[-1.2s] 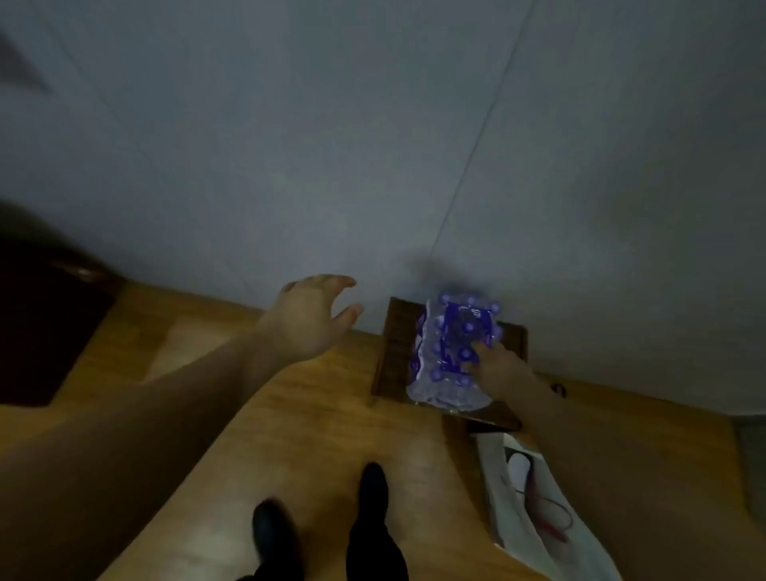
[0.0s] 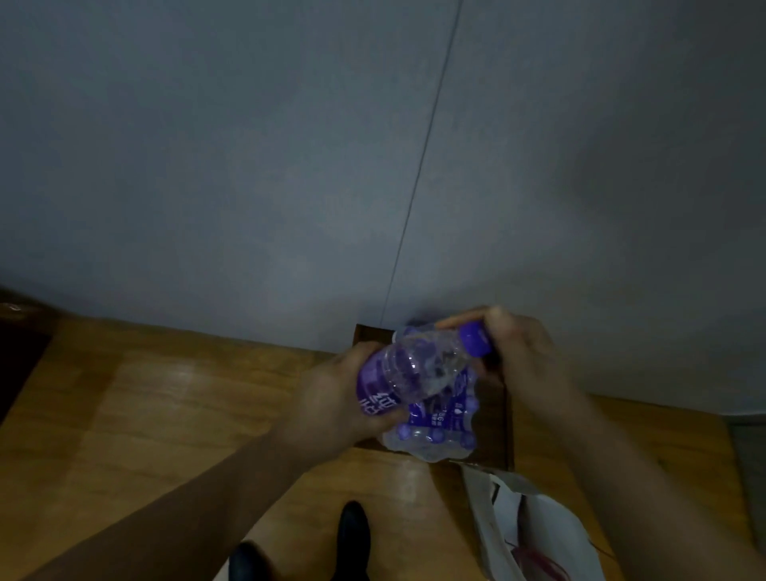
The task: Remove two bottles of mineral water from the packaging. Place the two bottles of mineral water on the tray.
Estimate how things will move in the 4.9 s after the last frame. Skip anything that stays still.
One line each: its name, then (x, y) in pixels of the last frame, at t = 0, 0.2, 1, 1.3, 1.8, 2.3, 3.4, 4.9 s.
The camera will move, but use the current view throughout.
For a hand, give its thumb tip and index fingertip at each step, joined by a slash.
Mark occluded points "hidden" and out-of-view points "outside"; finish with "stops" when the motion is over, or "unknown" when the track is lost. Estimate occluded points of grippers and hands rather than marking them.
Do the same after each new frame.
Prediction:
water bottle with purple label and cap: (414, 368) (358, 365) (115, 404) outside hidden hidden outside outside
water bottle with purple label and cap: hidden hidden (307, 360) outside hidden hidden outside outside
left hand: (411, 419)/(395, 353) (363, 415)/(347, 362) (128, 468)/(103, 398) outside unknown
right hand: (480, 304)/(443, 326) (432, 360)/(442, 356) (316, 322)/(331, 324) outside unknown

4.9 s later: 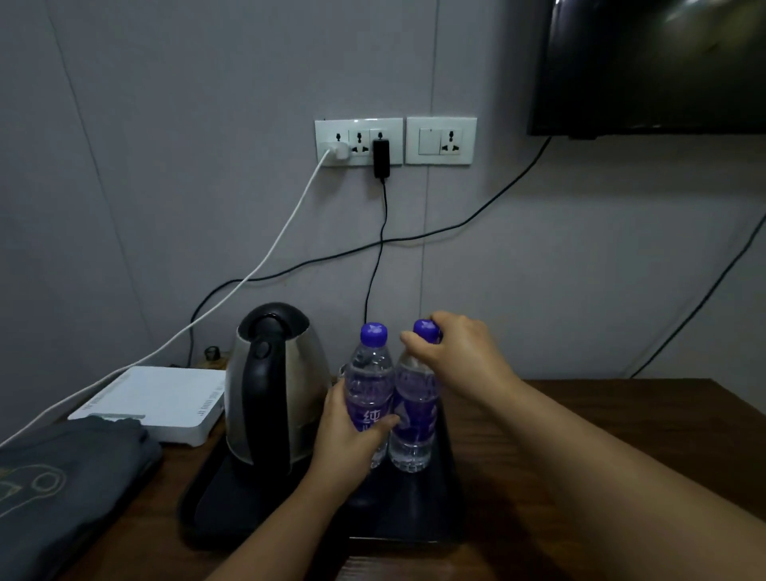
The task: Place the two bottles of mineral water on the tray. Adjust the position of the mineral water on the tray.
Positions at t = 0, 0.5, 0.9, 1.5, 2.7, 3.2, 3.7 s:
left hand: (400, 420)/(369, 376) (389, 457)/(365, 394) (385, 456)/(364, 415) (383, 453)/(366, 414) (383, 447)/(365, 415) stops
right hand: (403, 333)/(426, 348) (401, 453)/(436, 399) (393, 451)/(421, 412) (393, 449)/(411, 405) stops

